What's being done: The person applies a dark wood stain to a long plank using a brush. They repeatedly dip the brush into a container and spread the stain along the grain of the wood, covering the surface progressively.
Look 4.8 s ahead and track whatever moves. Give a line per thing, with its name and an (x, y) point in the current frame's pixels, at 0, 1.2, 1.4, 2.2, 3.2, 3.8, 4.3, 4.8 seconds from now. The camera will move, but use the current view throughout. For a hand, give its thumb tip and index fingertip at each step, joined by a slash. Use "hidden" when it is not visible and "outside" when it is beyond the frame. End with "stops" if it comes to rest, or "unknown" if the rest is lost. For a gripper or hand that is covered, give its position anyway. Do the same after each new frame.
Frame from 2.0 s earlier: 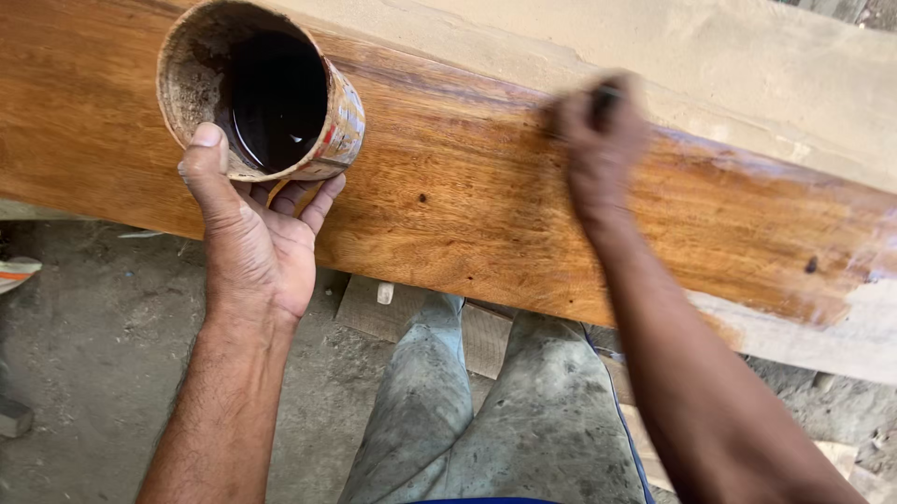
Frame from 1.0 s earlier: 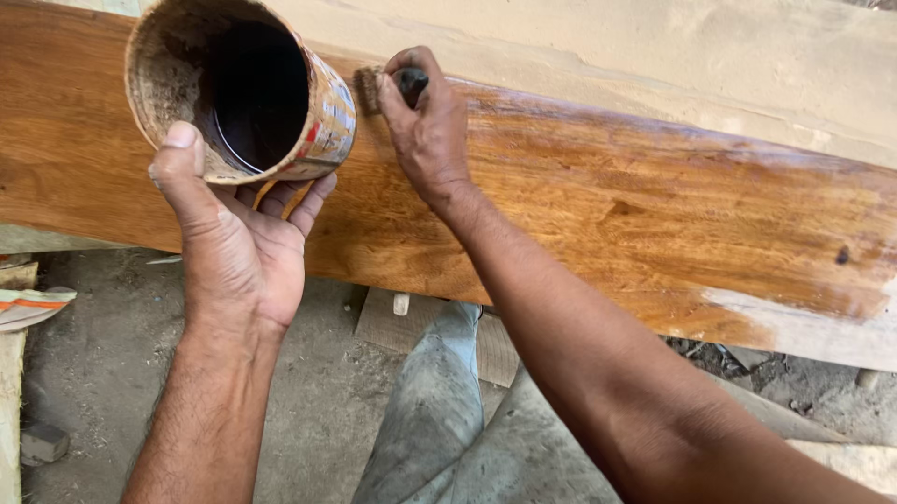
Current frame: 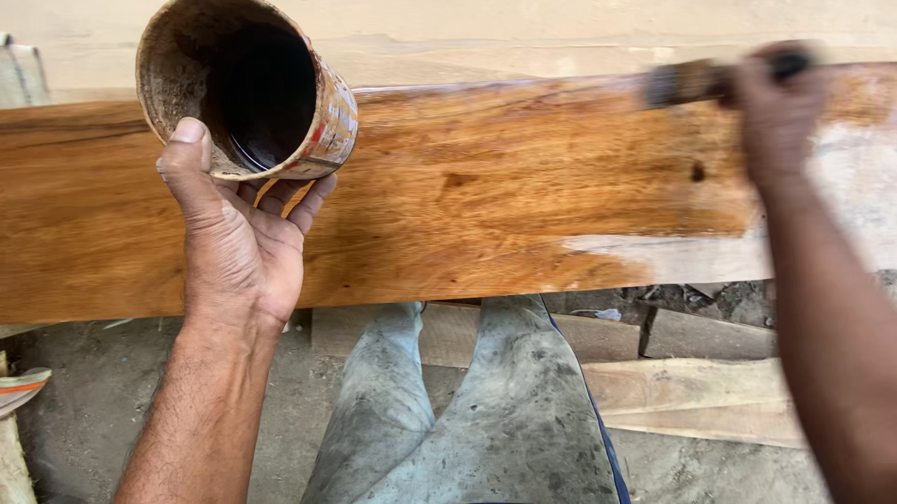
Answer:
round stain container: (247, 88) (365, 99) (331, 112) (256, 248) (264, 273) (240, 267) (235, 259) (240, 267)
black-handled paintbrush: (718, 80) (558, 111) (548, 120) (662, 62) (527, 93) (706, 73) (535, 94) (347, 117)
left hand: (186, 138)/(234, 116) (336, 128)/(346, 127) (297, 143)/(325, 140) (218, 291)/(255, 270) (226, 311)/(265, 287) (198, 307)/(242, 289) (194, 296)/(242, 278) (202, 299)/(243, 281)
right hand: (745, 63)/(752, 66) (547, 117)/(549, 123) (553, 116)/(559, 121) (671, 48)/(675, 45) (532, 81)/(527, 84) (677, 66)/(677, 54) unknown

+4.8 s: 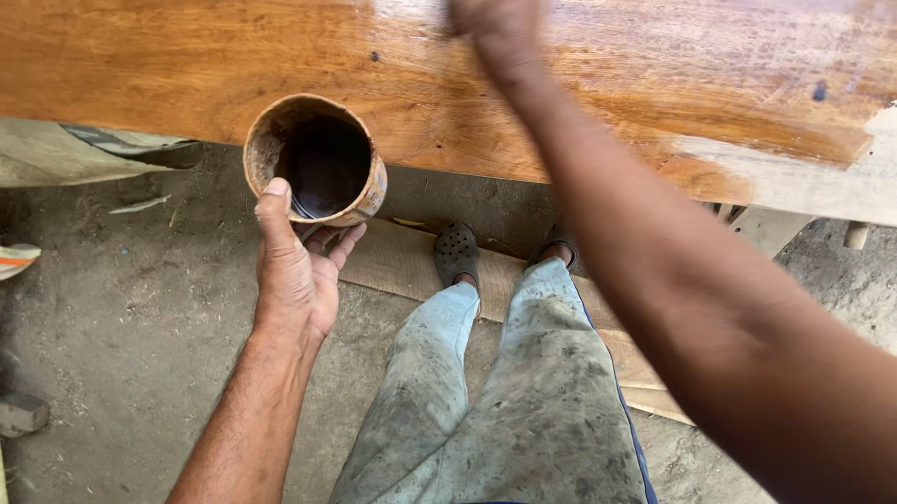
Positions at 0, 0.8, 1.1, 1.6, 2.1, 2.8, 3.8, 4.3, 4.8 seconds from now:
round stain container: (314, 161) (452, 127) (544, 115) (622, 133) (662, 114) (626, 84) (601, 80) (548, 111) (527, 145)
black-handled paintbrush: (454, 17) (580, 138) outside (728, 135) (857, 131) (798, 126) (830, 143) (845, 151) (740, 165)
left hand: (278, 183)/(306, 180) (429, 147)/(421, 147) (523, 130)/(509, 127) (612, 139)/(581, 135) (654, 115)/(613, 107) (616, 86)/(578, 77) (597, 90)/(557, 91) (538, 129)/(500, 123) (506, 169)/(493, 157)
right hand: outside/(442, 14) (610, 142)/(610, 141) outside (714, 139)/(730, 123) outside/(880, 136) (854, 113)/(836, 119) unknown

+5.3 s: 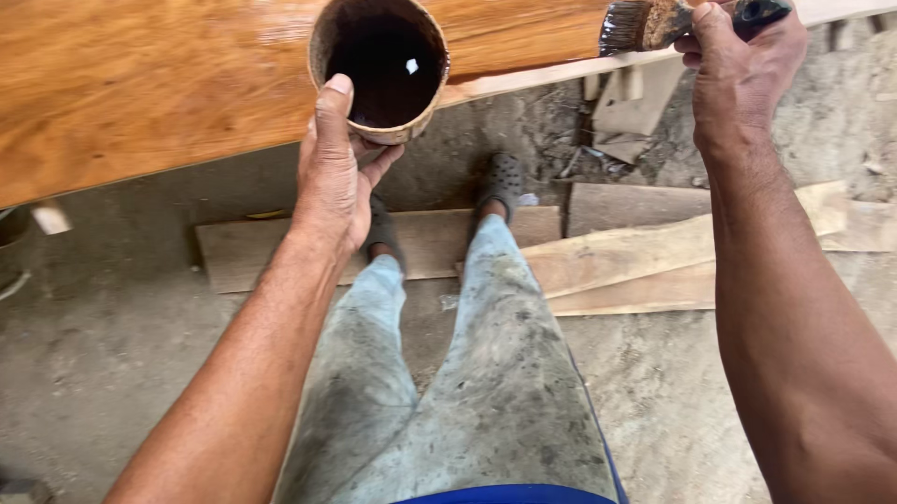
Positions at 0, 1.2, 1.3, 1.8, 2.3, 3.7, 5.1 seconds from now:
round stain container: (378, 67) (319, 86) (311, 90) (176, 135) (149, 134) (300, 88) (136, 156)
black-handled paintbrush: (681, 21) (631, 48) (599, 51) (335, 82) (461, 73) (729, 11) (522, 54)
left hand: (338, 86)/(356, 86) (283, 114)/(311, 116) (271, 120)/(305, 118) (114, 176)/(189, 158) (84, 176)/(161, 162) (266, 120)/(287, 114) (72, 207)/(153, 181)
right hand: (709, 10)/(715, 13) (636, 42)/(639, 40) (596, 48)/(602, 47) (322, 81)/(324, 79) (464, 60)/(472, 58) outside (517, 33)/(529, 30)

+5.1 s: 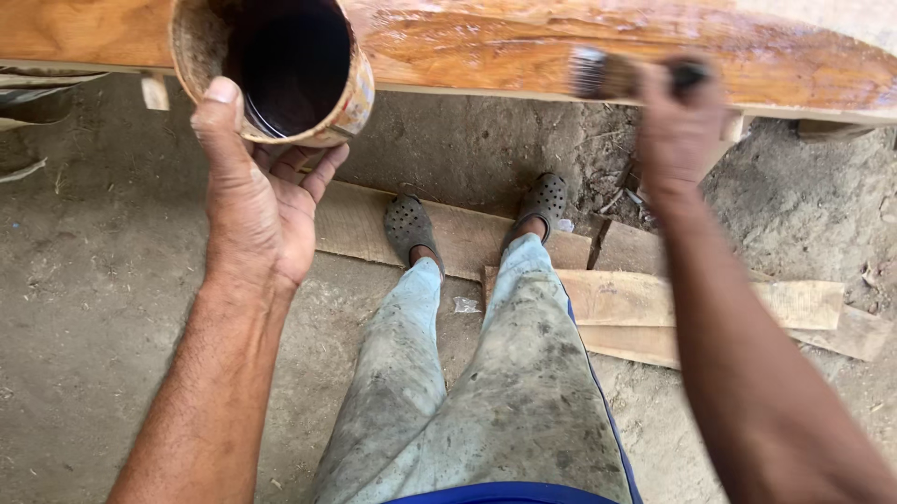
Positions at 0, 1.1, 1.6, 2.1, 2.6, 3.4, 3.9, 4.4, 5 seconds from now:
round stain container: (272, 62) (282, 75) (362, 44) (384, 38) (409, 31) (569, 71) (576, 69) (555, 59) (468, 48)
black-handled paintbrush: (635, 76) (506, 18) (630, 12) (737, 7) (530, 114) (792, 131) (695, 132) (609, 142) (551, 156)
left hand: (225, 89)/(260, 94) (235, 97)/(272, 101) (322, 58)/(344, 68) (356, 51)/(354, 65) (385, 45)/(376, 55) (559, 85)/(518, 87) (577, 87)/(510, 86) (552, 74)/(497, 75) (451, 69)/(414, 70)
right hand: (638, 55)/(650, 55) outside/(524, 8) unknown

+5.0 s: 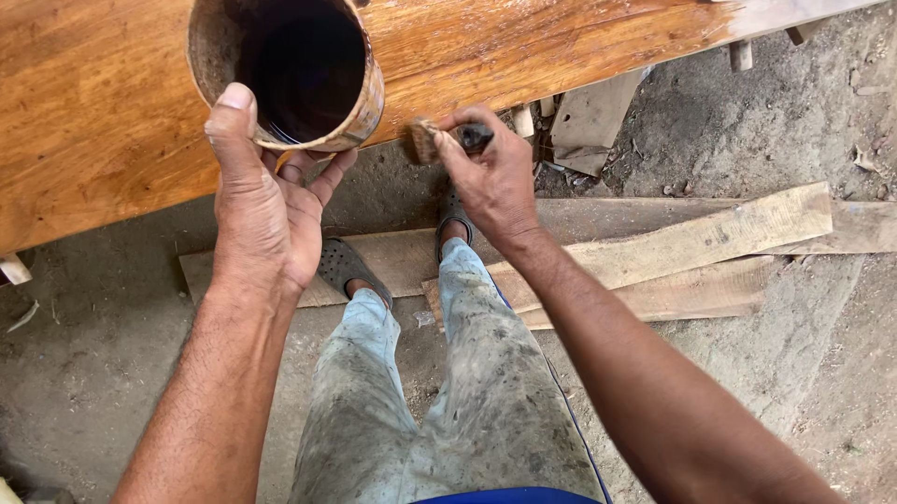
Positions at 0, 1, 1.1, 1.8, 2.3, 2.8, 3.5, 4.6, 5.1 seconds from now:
round stain container: (286, 67) (279, 89) (282, 88) (269, 92) (198, 134) (86, 201) outside (156, 167) (259, 124)
black-handled paintbrush: (444, 140) (450, 139) (498, 109) (522, 112) (538, 80) (579, 41) (342, 101) outside (779, 29)
left hand: (240, 96)/(263, 101) (239, 119)/(263, 116) (241, 122)/(267, 119) (230, 132)/(267, 131) (146, 175)/(204, 161) (23, 257)/(109, 229) outside/(21, 274) (89, 216)/(170, 185) (207, 166)/(250, 146)
right hand: (471, 126)/(474, 124) (468, 127)/(473, 132) (516, 100)/(520, 105) (513, 118)/(505, 111) (520, 78)/(518, 69) (556, 32)/(556, 25) (343, 90)/(355, 86) outside (776, 22)/(786, 15)

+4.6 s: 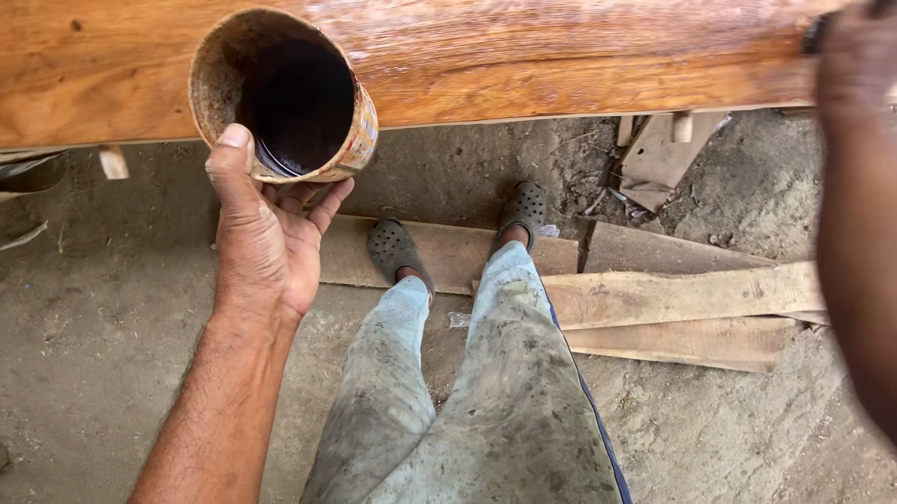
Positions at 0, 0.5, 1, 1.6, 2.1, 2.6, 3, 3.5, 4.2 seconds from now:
round stain container: (283, 97) (395, 73) (421, 76) (393, 69) (343, 57) (323, 37) (336, 65) (488, 84) (624, 55)
black-handled paintbrush: (837, 25) (860, 81) (523, 73) (644, 58) outside (585, 10) (588, 70) outside (682, 81)
left hand: (233, 127)/(275, 121) (366, 98)/(363, 97) (397, 104)/(390, 94) (369, 100)/(369, 89) (306, 92)/(321, 88) (287, 75)/(304, 76) (300, 95)/(320, 93) (464, 87)/(456, 86) (605, 64)/(577, 69)
right hand: outside/(811, 7) (858, 74)/(869, 69) (543, 64)/(548, 62) (634, 52)/(638, 56) (857, 6)/outside (599, 6)/(614, 6) (589, 72)/(588, 76) outside (678, 77)/(688, 64)

